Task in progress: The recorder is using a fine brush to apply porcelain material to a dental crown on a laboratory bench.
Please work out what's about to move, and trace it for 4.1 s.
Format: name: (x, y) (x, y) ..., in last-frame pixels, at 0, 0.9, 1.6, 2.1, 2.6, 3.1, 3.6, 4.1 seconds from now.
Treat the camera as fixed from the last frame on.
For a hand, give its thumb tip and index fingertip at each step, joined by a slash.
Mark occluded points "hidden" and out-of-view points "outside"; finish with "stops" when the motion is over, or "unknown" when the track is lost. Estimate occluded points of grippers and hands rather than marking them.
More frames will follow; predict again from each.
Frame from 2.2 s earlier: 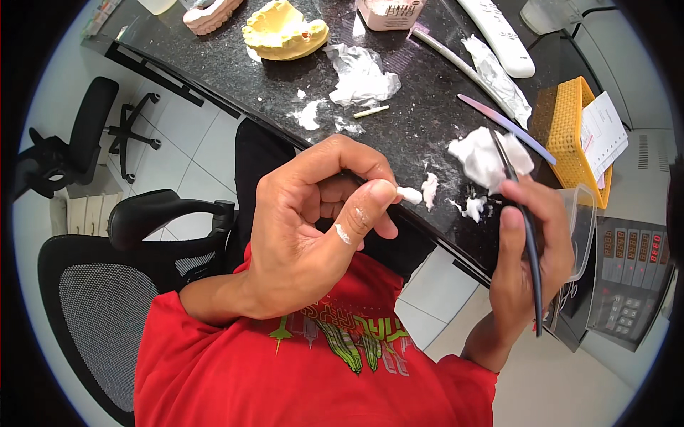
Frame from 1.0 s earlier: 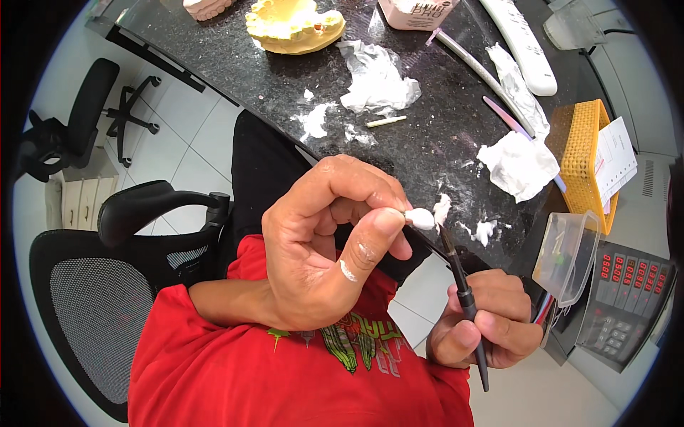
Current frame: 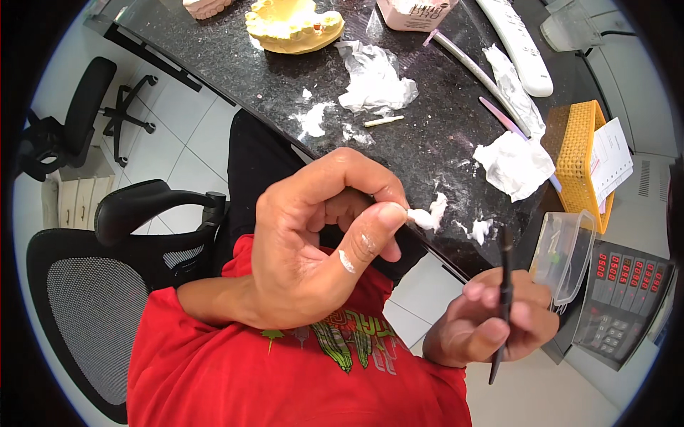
black fine brush: (504, 302) (511, 296) (509, 300) (486, 308) (455, 306) stops
white dental crown on a pin: (421, 219) (399, 224) (406, 226) (415, 227) (405, 224) stops
left hand: (395, 210)/(387, 205) (373, 218)/(372, 210) (380, 214)/(375, 208) (415, 201)/(390, 205) (410, 203)/(384, 206) stops
right hand: (470, 328)/(511, 308) (507, 290)/(520, 289) (512, 301)/(519, 295) (462, 328)/(495, 316) (433, 320)/(468, 317) (433, 317)/(464, 310) stops

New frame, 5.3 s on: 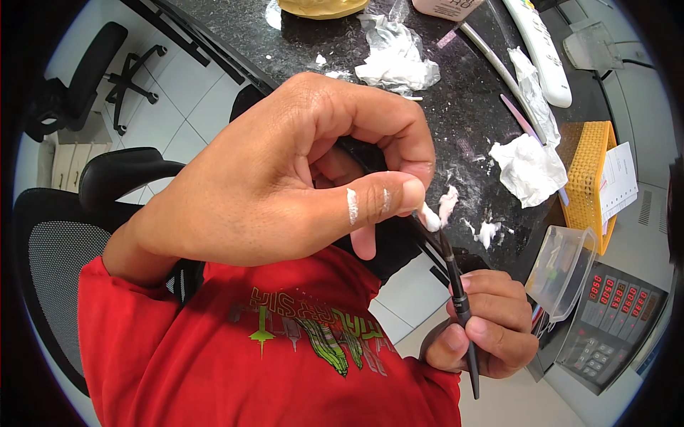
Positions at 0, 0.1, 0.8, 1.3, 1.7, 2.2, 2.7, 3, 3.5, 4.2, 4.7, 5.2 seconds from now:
black fine brush: (462, 309) (461, 309) (459, 308) (532, 316) (519, 306) (517, 308) (517, 310) (505, 320) (475, 306) (479, 307) (474, 306) (472, 306)
white dental crown on a pin: hidden hidden hidden (429, 219) (426, 208) (422, 208) (423, 204) (439, 210) stops
right hand: (440, 321)/(475, 317) (439, 320)/(473, 316) (437, 319)/(471, 316) (519, 327)/(550, 291) (518, 303)/(527, 294) (518, 309)/(523, 300) (510, 312)/(531, 301) (477, 334)/(506, 327) (452, 316)/(490, 317) stops

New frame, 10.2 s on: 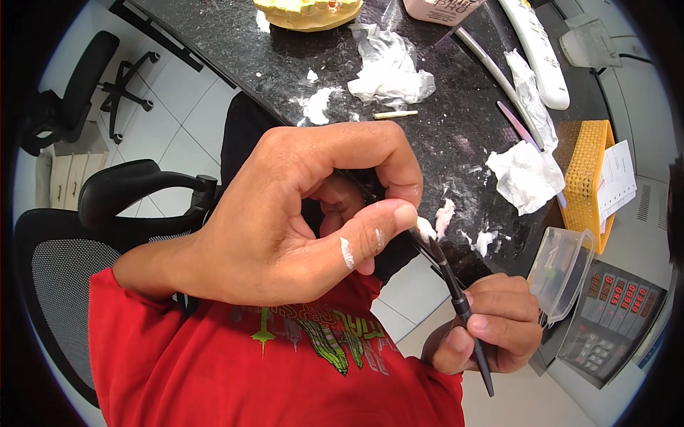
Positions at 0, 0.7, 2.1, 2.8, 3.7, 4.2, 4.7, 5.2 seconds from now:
black fine brush: (464, 313) (489, 319) (461, 319) (525, 312) (514, 311) (521, 321) (480, 320) (479, 320)
white dental crown on a pin: (425, 230) (427, 232) (425, 234) (400, 232) (399, 263) (411, 267) stops
left hand: (403, 216)/(387, 211) (411, 213)/(393, 211) (415, 209)/(392, 210) (392, 215)/(373, 216) (375, 254)/(370, 245) (392, 255)/(382, 247) (399, 245)/(387, 245) (395, 248)/(386, 245)
right hand: (447, 321)/(475, 321) (457, 344)/(490, 326) (444, 332)/(473, 328) (525, 305)/(534, 295) (505, 304)/(522, 296) (506, 332)/(532, 309) (468, 327)/(496, 310) (471, 330)/(494, 312)

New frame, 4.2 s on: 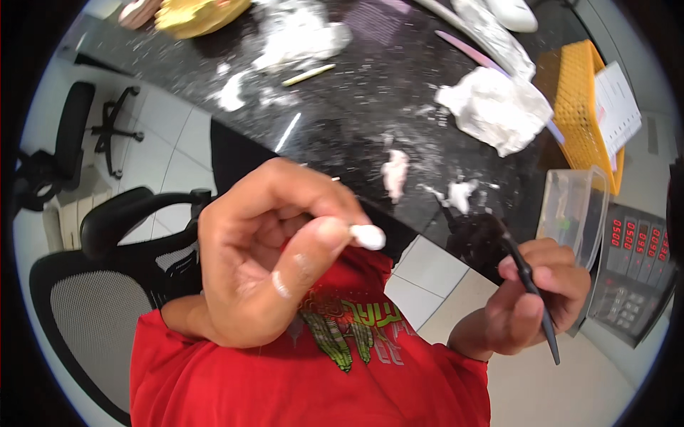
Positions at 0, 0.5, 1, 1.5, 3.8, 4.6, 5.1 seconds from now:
black fine brush: (531, 286) (474, 291) (473, 292) stops
left hand: (334, 226)/(334, 220) (350, 214)/(344, 217) (349, 218)/(344, 217) (348, 222)/(342, 220) (344, 225)/(339, 226) unknown
right hand: (513, 302)/(543, 269) (462, 300)/(491, 277) (465, 304)/(490, 279) (459, 303)/(484, 285) (454, 306)/(481, 287) stops

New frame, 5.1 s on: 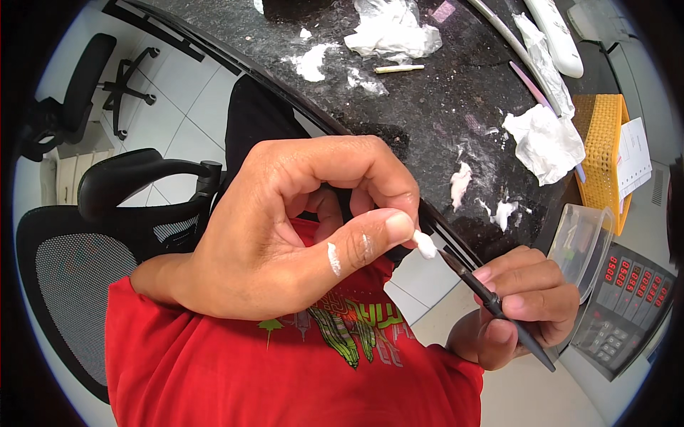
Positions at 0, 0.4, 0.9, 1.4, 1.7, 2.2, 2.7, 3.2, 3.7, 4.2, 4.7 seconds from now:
black fine brush: (497, 307) (493, 305) (497, 306) (545, 295) (532, 291) (530, 291) (532, 309) (484, 302) (480, 298) (486, 301) (479, 300)
white dental crown on a pin: hidden (424, 244) (425, 244) (415, 234) (437, 213) (435, 193) (456, 193) (456, 196) stops
right hand: (478, 315)/(510, 297) (475, 315)/(506, 297) (479, 313)/(509, 297) (551, 293)/(557, 274) (520, 280)/(541, 275) (520, 279)/(538, 278) (495, 328)/(524, 317) (461, 325)/(505, 318) (455, 320)/(499, 313) stops

